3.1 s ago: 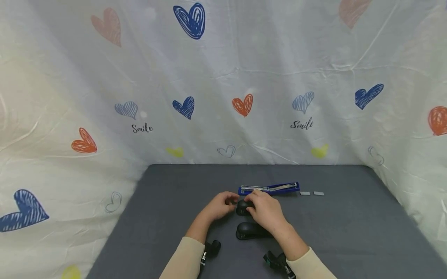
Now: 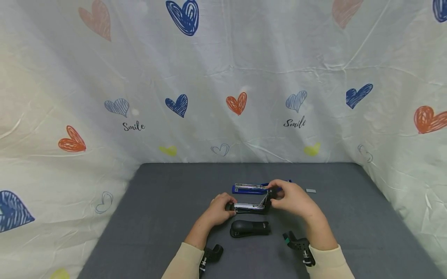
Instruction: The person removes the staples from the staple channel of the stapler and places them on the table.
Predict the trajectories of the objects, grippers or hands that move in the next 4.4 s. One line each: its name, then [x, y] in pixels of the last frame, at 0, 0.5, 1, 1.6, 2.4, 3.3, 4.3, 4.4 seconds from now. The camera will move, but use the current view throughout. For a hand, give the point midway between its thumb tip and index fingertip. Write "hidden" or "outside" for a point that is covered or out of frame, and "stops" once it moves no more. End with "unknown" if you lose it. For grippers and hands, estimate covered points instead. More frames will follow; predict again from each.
right hand: [268, 196] [280, 197] [288, 202] [284, 195] [264, 190] [252, 206] stops

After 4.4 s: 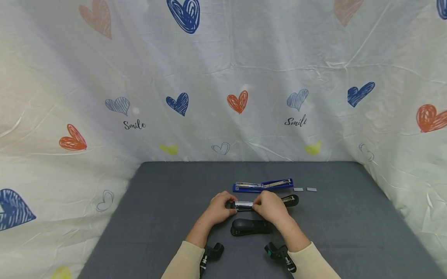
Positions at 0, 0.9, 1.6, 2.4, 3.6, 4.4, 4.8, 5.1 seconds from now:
silver staple strip: [249, 204] [248, 203] [250, 199] [253, 195] [249, 194] [250, 194] [255, 192] [257, 194]
right hand: [251, 207] [247, 202] [252, 199] [253, 199] [248, 198] [246, 195] [252, 193] [258, 193]

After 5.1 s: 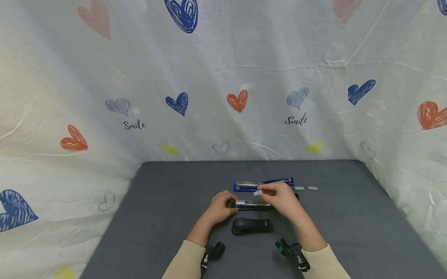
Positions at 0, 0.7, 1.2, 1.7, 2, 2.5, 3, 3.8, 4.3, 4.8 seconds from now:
silver staple strip: [258, 193] [273, 186] [288, 183] [297, 185] [303, 187] [305, 196] [302, 202] stops
right hand: [258, 192] [274, 186] [289, 184] [299, 186] [305, 189] [308, 197] [304, 203] [305, 200] [304, 187] [294, 180]

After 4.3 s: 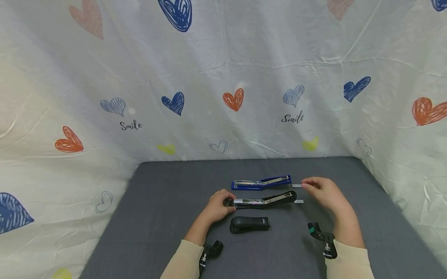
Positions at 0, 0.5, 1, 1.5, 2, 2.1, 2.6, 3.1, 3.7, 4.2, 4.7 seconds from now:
black stapler: [262, 203] [262, 203] [263, 203] [262, 204] [254, 205] [252, 206] [262, 203] stops
right hand: [301, 185] [291, 178] [270, 176] [247, 185] [240, 195] [240, 197] [241, 203] [241, 202] [237, 199] [235, 199] [239, 197]

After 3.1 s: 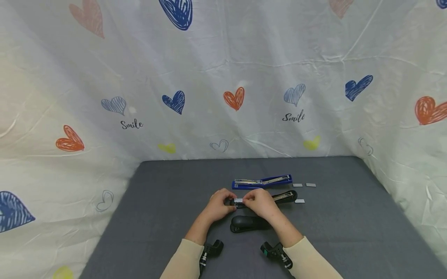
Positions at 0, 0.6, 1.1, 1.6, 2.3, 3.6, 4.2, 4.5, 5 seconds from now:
silver staple strip: [239, 201] [237, 200] [236, 200] [238, 198] [248, 190] [288, 178] [308, 182] [312, 186] [314, 197]
right hand: [241, 202] [237, 198] [236, 198] [239, 196] [251, 189] [291, 178] [310, 182] [315, 187] [318, 197]

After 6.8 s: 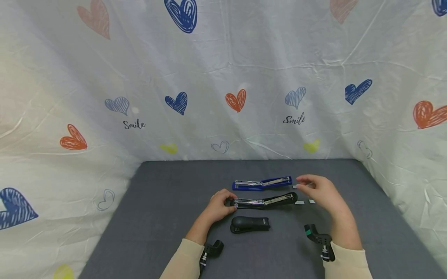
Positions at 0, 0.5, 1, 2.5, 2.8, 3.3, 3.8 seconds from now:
left hand: [236, 203] [236, 203] [236, 203] [230, 207] [229, 222] [235, 230] [233, 229]
right hand: [295, 184] [273, 188] [245, 209] [232, 223] [232, 223] [232, 224] [235, 220]

